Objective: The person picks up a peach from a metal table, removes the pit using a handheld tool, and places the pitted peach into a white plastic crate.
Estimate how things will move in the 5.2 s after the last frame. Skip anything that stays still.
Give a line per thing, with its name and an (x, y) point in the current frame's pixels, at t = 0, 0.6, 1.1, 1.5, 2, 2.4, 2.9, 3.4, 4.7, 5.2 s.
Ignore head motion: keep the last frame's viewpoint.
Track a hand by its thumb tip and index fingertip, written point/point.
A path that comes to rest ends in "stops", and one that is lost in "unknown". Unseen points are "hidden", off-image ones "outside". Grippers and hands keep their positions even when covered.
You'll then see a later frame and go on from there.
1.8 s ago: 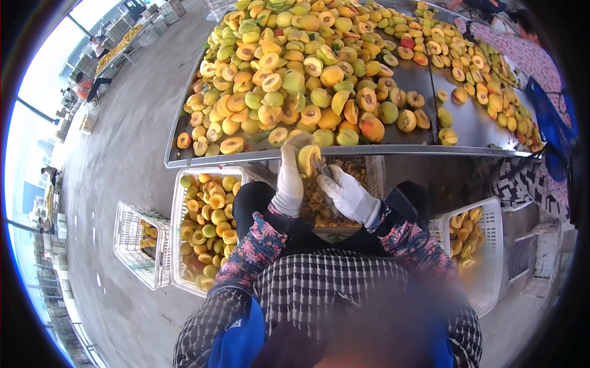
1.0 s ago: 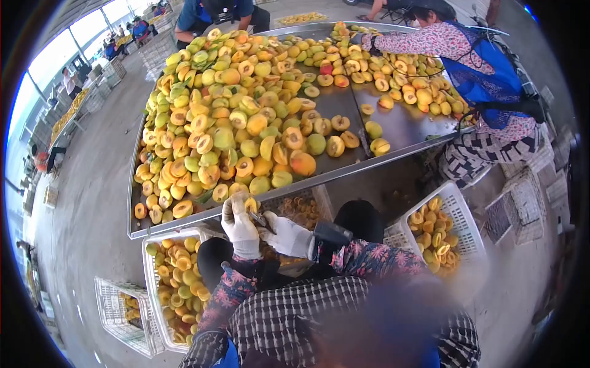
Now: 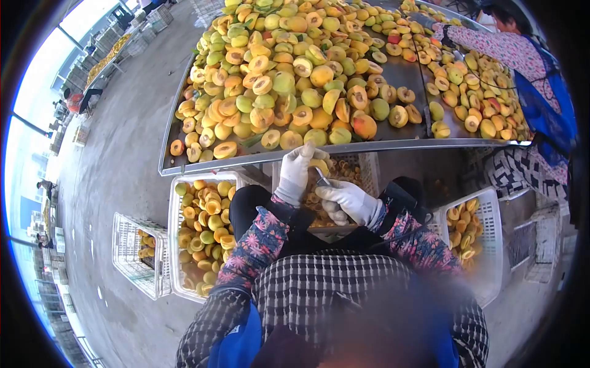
metal pitting tool: (322, 178) (323, 180) (336, 180) (357, 188) (338, 192) (301, 161) (314, 180) (311, 172) hidden hidden
orange peach half: (225, 149) (225, 149) (225, 149) (225, 149) (236, 138) (278, 146) (298, 164) (294, 154) hidden hidden
left hand: (310, 143)/(321, 156) (317, 144)/(324, 158) (295, 136)/(315, 140) (208, 172)/(200, 169) (239, 140)/(227, 137) (255, 133)/(273, 123) (272, 138)/(299, 142) (276, 150)/(296, 140) (191, 197)/(184, 192) unknown
right hand: (320, 190)/(321, 193) (322, 192)/(322, 198) (330, 190)/(325, 187) (361, 197)/(359, 174) (340, 206)/(342, 191) (305, 179)/(308, 159) (319, 190)/(322, 174) (311, 185)/(310, 182) (299, 204)/(278, 207) unknown

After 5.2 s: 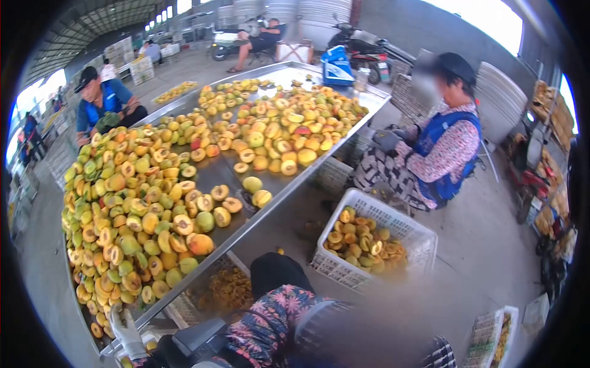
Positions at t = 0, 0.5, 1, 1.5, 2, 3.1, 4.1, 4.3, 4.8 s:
metal pitting tool: hidden hidden hidden (189, 270) (165, 294) (177, 305) (191, 316) (178, 311) (180, 313)
yellow-green peach half: hidden hidden (123, 272) (128, 272) (152, 289) (167, 300) (175, 312) (166, 309) (172, 310)

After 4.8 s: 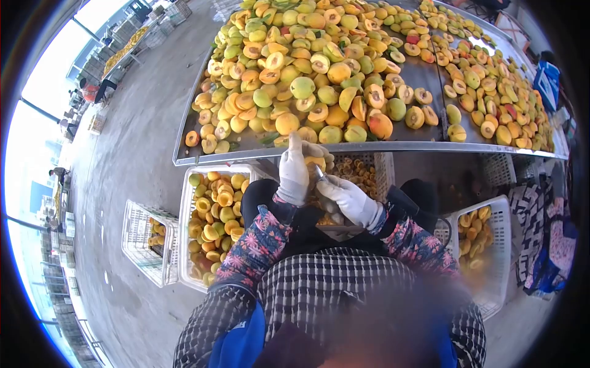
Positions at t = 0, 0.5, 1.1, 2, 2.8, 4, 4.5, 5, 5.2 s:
metal pitting tool: (321, 175) (323, 182) (364, 177) (333, 122) (327, 118) (160, 167) (294, 174) (320, 182) (333, 172)
split orange peach: (288, 124) (288, 124) (288, 124) (317, 138) (291, 155) (262, 166) (294, 157) (319, 162) (328, 156)
yellow peach half with pit: hidden hidden hidden hidden (317, 139) (90, 237) hidden hidden hidden
left hand: (291, 133)/(313, 153) (303, 132)/(318, 150) (241, 147)/(225, 133) (308, 143)/(312, 126) (285, 150)/(298, 137) (222, 161)/(234, 152) (248, 147)/(277, 141) (299, 138)/(318, 145) (309, 135)/(328, 141)
right hand: (321, 185)/(313, 187) (333, 176)/(325, 193) (363, 189)/(363, 193) (319, 147)/(318, 127) (327, 131)/(316, 134) (163, 180)/(163, 164) (297, 187)/(302, 174) (320, 193)/(317, 186) (336, 180)/(328, 192)

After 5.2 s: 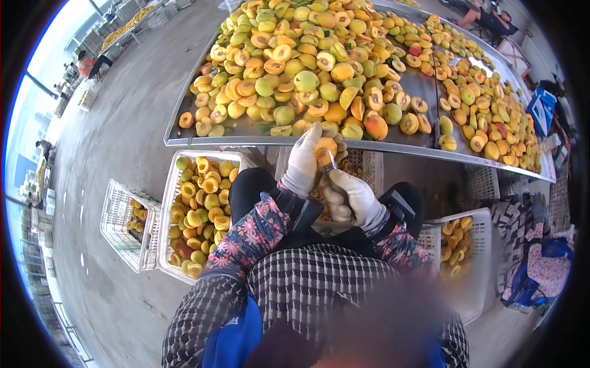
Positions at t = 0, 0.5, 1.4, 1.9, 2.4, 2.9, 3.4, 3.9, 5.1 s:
metal pitting tool: (332, 163) (351, 170) (351, 174) (318, 143) (313, 150) (317, 160) (317, 171) (313, 167) (348, 182)
split orange peach: (325, 149) (346, 150) hidden hidden hidden hidden hidden hidden hidden
pale yellow peach half: (281, 132) (281, 132) (290, 129) (297, 128) (302, 133) (309, 146) (306, 157) (306, 157) hidden
left hand: (314, 125)/(330, 133) (341, 129)/(350, 137) (295, 126)/(273, 123) (281, 109)/(295, 109) (276, 117)/(304, 117) (296, 118)/(315, 135) (290, 124)/(312, 144) (293, 119)/(309, 143) (291, 127)/(296, 108)
right hand: (335, 171)/(325, 182) (350, 179)/(346, 186) (352, 187)/(359, 181) (324, 164)/(325, 149) (311, 160)/(315, 143) (315, 173)/(318, 158) (314, 179)/(314, 166) (313, 171)/(309, 182) (351, 194)/(351, 175)

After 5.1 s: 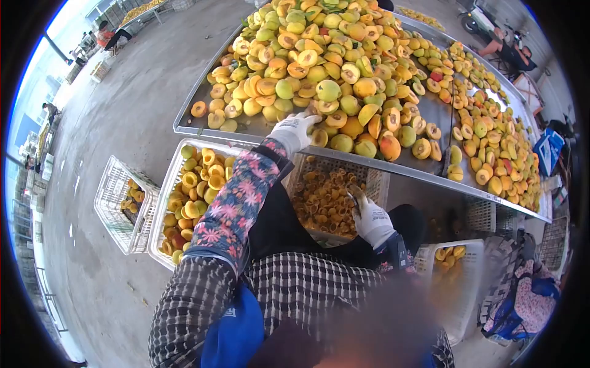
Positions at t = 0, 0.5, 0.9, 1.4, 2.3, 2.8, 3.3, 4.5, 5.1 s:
metal pitting tool: (355, 198) (346, 180) (328, 162) (326, 175) (335, 175) (341, 186) (355, 201) (333, 184) (332, 186)
green peach half: hidden (297, 120) (318, 143) (321, 154) (333, 160) (337, 161) hidden hidden hidden
small yellow peach half: (319, 137) (319, 137) (319, 137) (319, 137) (319, 137) (319, 137) (319, 137) (326, 164) (330, 170)
left hand: (307, 135)/(315, 116) (284, 111)/(300, 105) (299, 121)/(321, 124) (310, 129)/(329, 141) (330, 133)/(340, 149) (328, 132)/(341, 145) (290, 129)/(280, 118) (313, 130)/(336, 151) (322, 133)/(336, 161)
right hand: (356, 210)/(359, 191) (346, 196)/(351, 175) (326, 172)/(335, 159) (325, 193)/(330, 170) (334, 185)/(330, 189) (344, 196)/(337, 200) (356, 214)/(359, 203) (333, 194)/(337, 182) (332, 194)/(327, 192)

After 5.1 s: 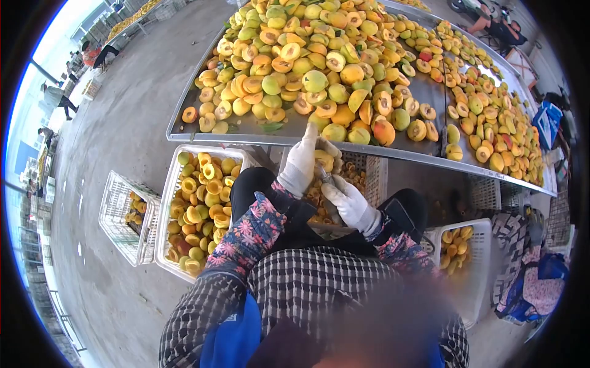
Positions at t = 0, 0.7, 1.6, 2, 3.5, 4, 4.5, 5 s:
metal pitting tool: (325, 177) (367, 179) (349, 186) (333, 144) (340, 173) (339, 167) (337, 177) (349, 191)
deep orange peach half: hidden hidden hidden (303, 116) (333, 155) (340, 148) (341, 155) (328, 159)
left hand: (309, 124)/(327, 151) (285, 131)/(278, 134) (308, 115)/(303, 99) (295, 104)/(300, 101) (332, 127)/(343, 140) (336, 126)/(344, 136) (331, 131)/(343, 137) (313, 135)/(326, 139)
right hand: (326, 185)/(322, 184) (366, 191)/(370, 189) (348, 198)/(354, 188) (332, 163)/(339, 157) (341, 182)/(346, 165) (337, 179)/(334, 171) (335, 188)/(334, 180) (353, 203)/(358, 192)

